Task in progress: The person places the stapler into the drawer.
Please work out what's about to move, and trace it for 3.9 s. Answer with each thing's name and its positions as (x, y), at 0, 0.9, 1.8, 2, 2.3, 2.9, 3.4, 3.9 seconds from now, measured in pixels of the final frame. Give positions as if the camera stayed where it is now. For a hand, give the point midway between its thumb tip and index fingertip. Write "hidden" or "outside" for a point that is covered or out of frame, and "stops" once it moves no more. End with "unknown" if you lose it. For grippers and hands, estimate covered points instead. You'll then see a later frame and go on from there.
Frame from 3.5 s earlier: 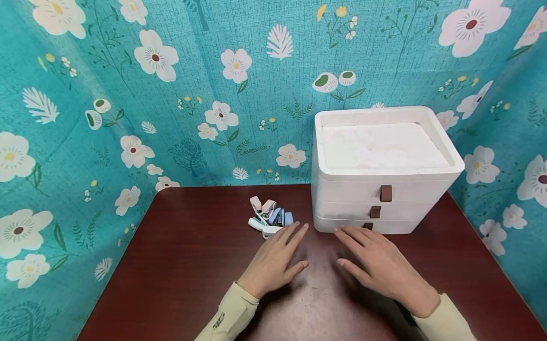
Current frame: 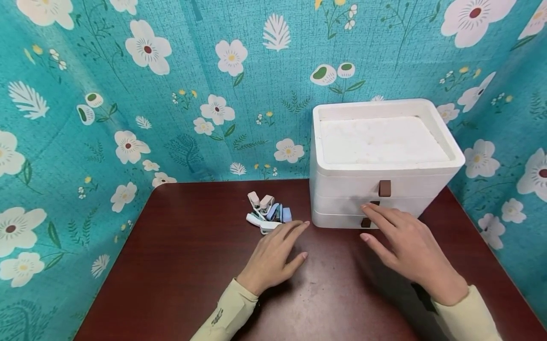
left hand: (313, 238) (313, 235) (318, 230) (319, 229) (326, 225) (337, 220) (345, 215) (349, 209)
right hand: (368, 222) (383, 215) (414, 200) (418, 197) (427, 192) (447, 181) (457, 172) (462, 164)

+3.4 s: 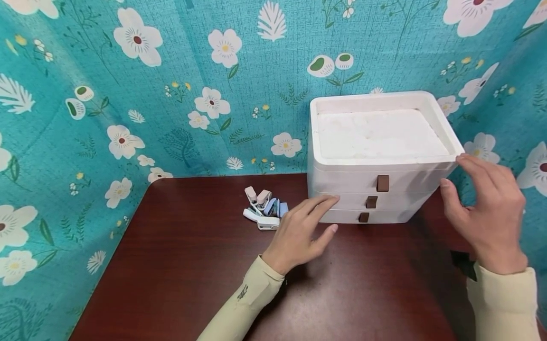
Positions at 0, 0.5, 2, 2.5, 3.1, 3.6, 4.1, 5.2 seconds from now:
left hand: (342, 211) (346, 205) (372, 196) (379, 192) (386, 189) (390, 185) (390, 185) (394, 196)
right hand: (458, 167) (463, 159) (464, 154) stops

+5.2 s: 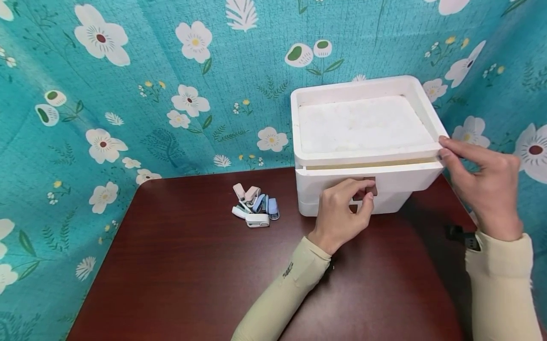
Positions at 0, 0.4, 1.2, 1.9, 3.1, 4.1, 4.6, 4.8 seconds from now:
white plastic drawer with brown tab: (369, 178) (373, 182) (377, 186) (380, 187) (382, 195) (386, 198) stops
left hand: (377, 189) (382, 198) (386, 208) (390, 217) (399, 236) (403, 250) stops

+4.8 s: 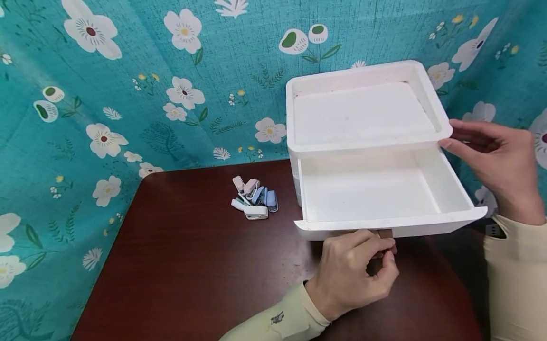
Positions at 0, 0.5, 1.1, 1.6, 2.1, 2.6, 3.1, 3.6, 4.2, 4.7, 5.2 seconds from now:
left hand: (396, 250) (392, 251) (387, 253) (390, 252) (382, 248) (369, 244) (343, 230) (323, 218) (293, 199) (273, 183) (265, 173)

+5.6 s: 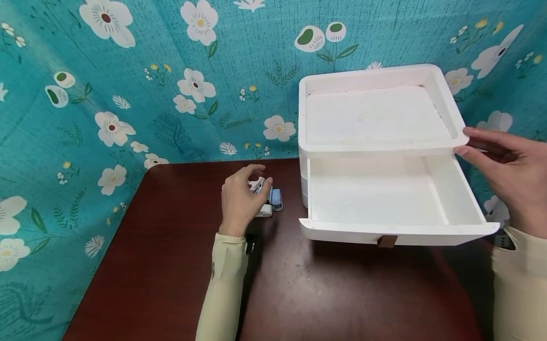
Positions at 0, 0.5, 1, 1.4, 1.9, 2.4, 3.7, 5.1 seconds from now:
left hand: (272, 173) (268, 178) (277, 188) (276, 194) (273, 202) (271, 206) stops

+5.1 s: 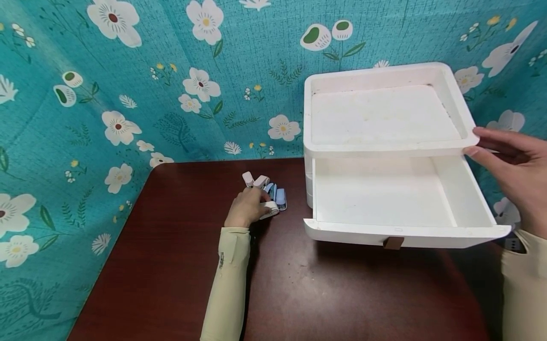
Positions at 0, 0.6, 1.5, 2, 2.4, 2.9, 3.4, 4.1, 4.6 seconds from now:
small white stapler: (268, 209) (268, 207) (266, 199) (265, 194) (267, 186) (269, 183) (275, 186) (301, 175) (313, 171)
left hand: (275, 206) (274, 203) (271, 193) (270, 189) (274, 184) (277, 182) (282, 183) (311, 174) (324, 169)

